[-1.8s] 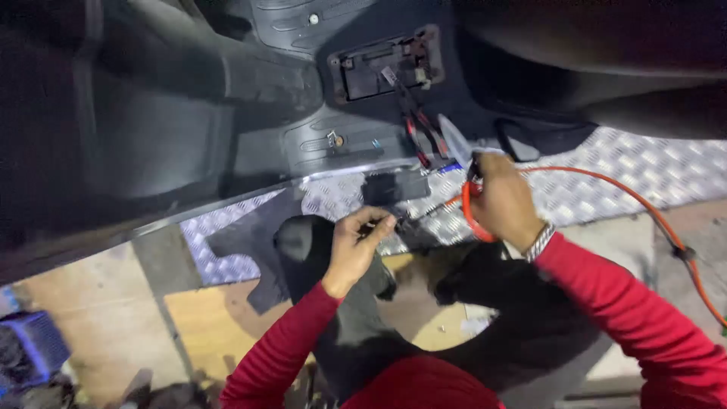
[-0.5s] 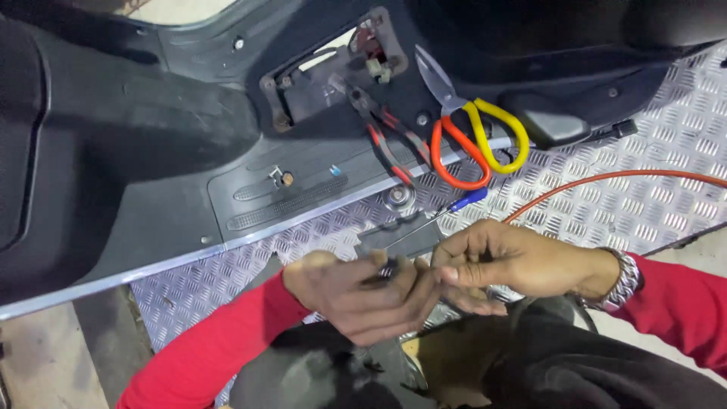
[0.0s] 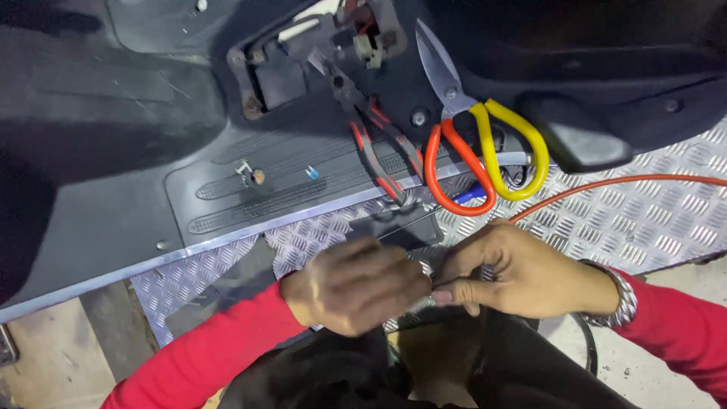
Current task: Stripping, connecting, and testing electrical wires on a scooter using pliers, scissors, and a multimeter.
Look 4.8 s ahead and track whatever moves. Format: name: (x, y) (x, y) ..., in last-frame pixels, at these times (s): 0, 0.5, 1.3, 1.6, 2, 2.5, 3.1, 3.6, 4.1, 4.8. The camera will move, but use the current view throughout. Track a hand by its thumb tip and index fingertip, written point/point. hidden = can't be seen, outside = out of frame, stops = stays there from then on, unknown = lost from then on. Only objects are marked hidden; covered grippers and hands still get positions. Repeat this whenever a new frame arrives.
short thin wire: (429, 286) (418, 276) (418, 273) (414, 272) (419, 271) (416, 269) (415, 269) (413, 270) (416, 274) (416, 283)
left hand: (422, 292)/(427, 284) (413, 268)/(410, 270) (407, 270)/(411, 266) (403, 266)/(408, 263) (409, 266)/(409, 266) (404, 267)/(405, 263) (401, 264)/(404, 265) (412, 269)/(402, 265) (411, 279)/(398, 249) (399, 275)/(405, 267)
right hand: (436, 307)/(448, 309) (430, 290)/(442, 265) (427, 269)/(447, 278) (416, 290)/(428, 252) (422, 276)/(431, 274) (429, 261)/(444, 272) (421, 275)/(422, 271) (421, 268)/(440, 266) (418, 277)/(431, 277) (416, 293)/(407, 284)

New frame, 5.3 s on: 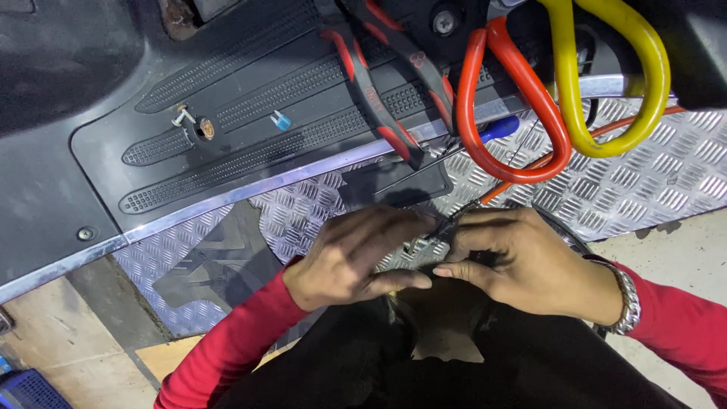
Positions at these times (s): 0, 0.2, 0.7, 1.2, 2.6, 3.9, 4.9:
short thin wire: (432, 268) (433, 264) (433, 264) (426, 231) (439, 268) (435, 258) (442, 268)
left hand: (431, 286)/(422, 226) (416, 265)/(423, 250) (426, 260)/(416, 254) (408, 213)/(412, 243) (408, 281)/(423, 269) (426, 268)/(418, 225) (430, 265)/(434, 264)
right hand: (435, 276)/(449, 272) (435, 273)/(443, 270) (433, 278)/(449, 275) (448, 246)/(459, 236) (450, 282)/(464, 285) (449, 267)/(465, 270) (453, 282)/(476, 287)

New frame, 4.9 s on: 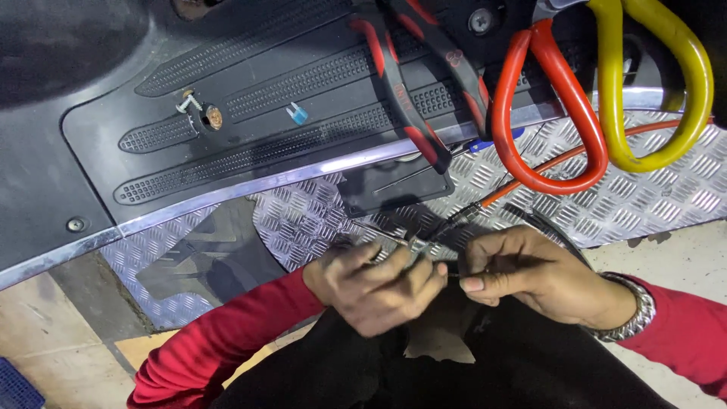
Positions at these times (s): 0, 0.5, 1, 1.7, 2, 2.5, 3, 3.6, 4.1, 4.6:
short thin wire: (453, 274) (448, 264) (446, 276) (429, 273) (347, 277) (182, 264) (97, 393) outside outside outside
small blue blade fuse: (296, 114) (296, 114) (296, 114) (296, 114) (296, 114) (289, 116) (199, 365) outside outside outside
left hand: (443, 271)/(448, 269) (446, 277)/(402, 242) (438, 275)/(436, 284) (429, 270)/(418, 267) (330, 291)/(312, 280) (180, 269)/(191, 265) (108, 405)/(95, 392) outside outside outside
right hand: (464, 288)/(486, 293) (460, 278)/(488, 286) (486, 312)/(494, 297) (447, 286)/(457, 285) (408, 304)/(426, 280) (303, 121)/(325, 109) (238, 365)/(236, 330) outside outside outside

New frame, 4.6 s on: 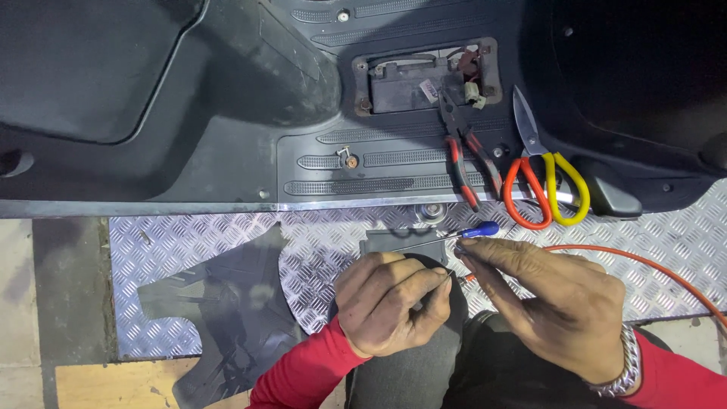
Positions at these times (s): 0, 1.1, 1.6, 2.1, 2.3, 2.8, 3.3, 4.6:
short thin wire: (450, 272) (454, 247) (460, 251) (473, 255) (470, 254) (478, 251) (475, 254) (477, 260)
small blue blade fuse: (460, 250) (460, 256) (466, 245) (474, 251) (477, 251) (481, 249) (481, 252) (483, 258)
left hand: (448, 279)/(439, 276) (455, 247)/(458, 248) (456, 259)/(451, 256) (477, 274)/(475, 240) (476, 270)/(465, 246) (485, 279)/(470, 237) (481, 270)/(469, 245) (472, 266)/(470, 251)
right hand: (467, 268)/(469, 245) (464, 272)/(467, 266) (474, 258)/(478, 244) (479, 269)/(484, 251) (480, 268)/(483, 237) (489, 257)/(491, 237) (488, 259)/(491, 243) (490, 260)/(481, 261)

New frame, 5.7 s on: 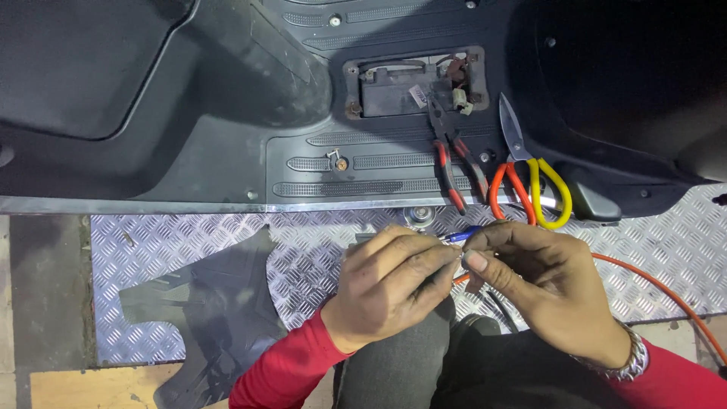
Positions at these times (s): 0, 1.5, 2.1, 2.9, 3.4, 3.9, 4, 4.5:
short thin wire: (460, 257) (449, 271) (455, 272) (464, 263) (451, 260) (445, 269) (444, 269) (436, 268)
small blue blade fuse: (465, 254) (455, 267) (460, 264) (468, 255) (458, 256) (453, 263) (452, 263) (441, 262)
left hand: (460, 256)/(455, 250) (448, 270)/(444, 270) (454, 270)/(448, 264) (465, 278)/(451, 251) (451, 266)/(448, 253) (445, 270)/(445, 264) (444, 271)/(444, 265) (436, 277)/(432, 271)
right hand: (468, 264)/(463, 259) (462, 288)/(462, 270) (470, 271)/(454, 275) (471, 270)/(465, 269) (462, 278)/(464, 260) (458, 281)/(454, 282) (457, 282)/(452, 284) (459, 281)/(449, 257)

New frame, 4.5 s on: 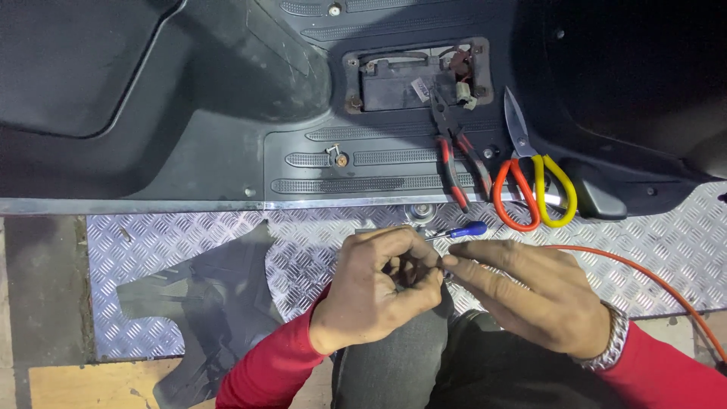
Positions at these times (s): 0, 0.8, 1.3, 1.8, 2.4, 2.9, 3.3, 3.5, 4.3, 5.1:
short thin wire: (440, 269) (455, 271) (457, 266) (455, 267) (452, 264) (444, 264) (449, 269) (450, 270) (443, 268) (435, 251)
small blue blade fuse: (444, 264) (460, 268) (463, 264) (460, 265) (457, 263) (449, 263) (454, 265) (455, 261) (450, 261) (441, 256)
left hand: (439, 278)/(436, 272) (457, 282)/(450, 260) (455, 264)/(449, 262) (452, 275)/(449, 254) (451, 260)/(446, 259) (441, 263)/(436, 259) (447, 268)/(440, 268) (447, 265)/(439, 265) (440, 256)/(436, 255) (438, 253)/(434, 258)
right hand: (463, 283)/(453, 259) (463, 282)/(467, 266) (465, 283)/(468, 263) (464, 279)/(467, 263) (458, 278)/(465, 262) (460, 279)/(458, 260) (461, 275)/(465, 255) (461, 272)/(455, 256) (458, 264)/(465, 287) (448, 271)/(450, 244)

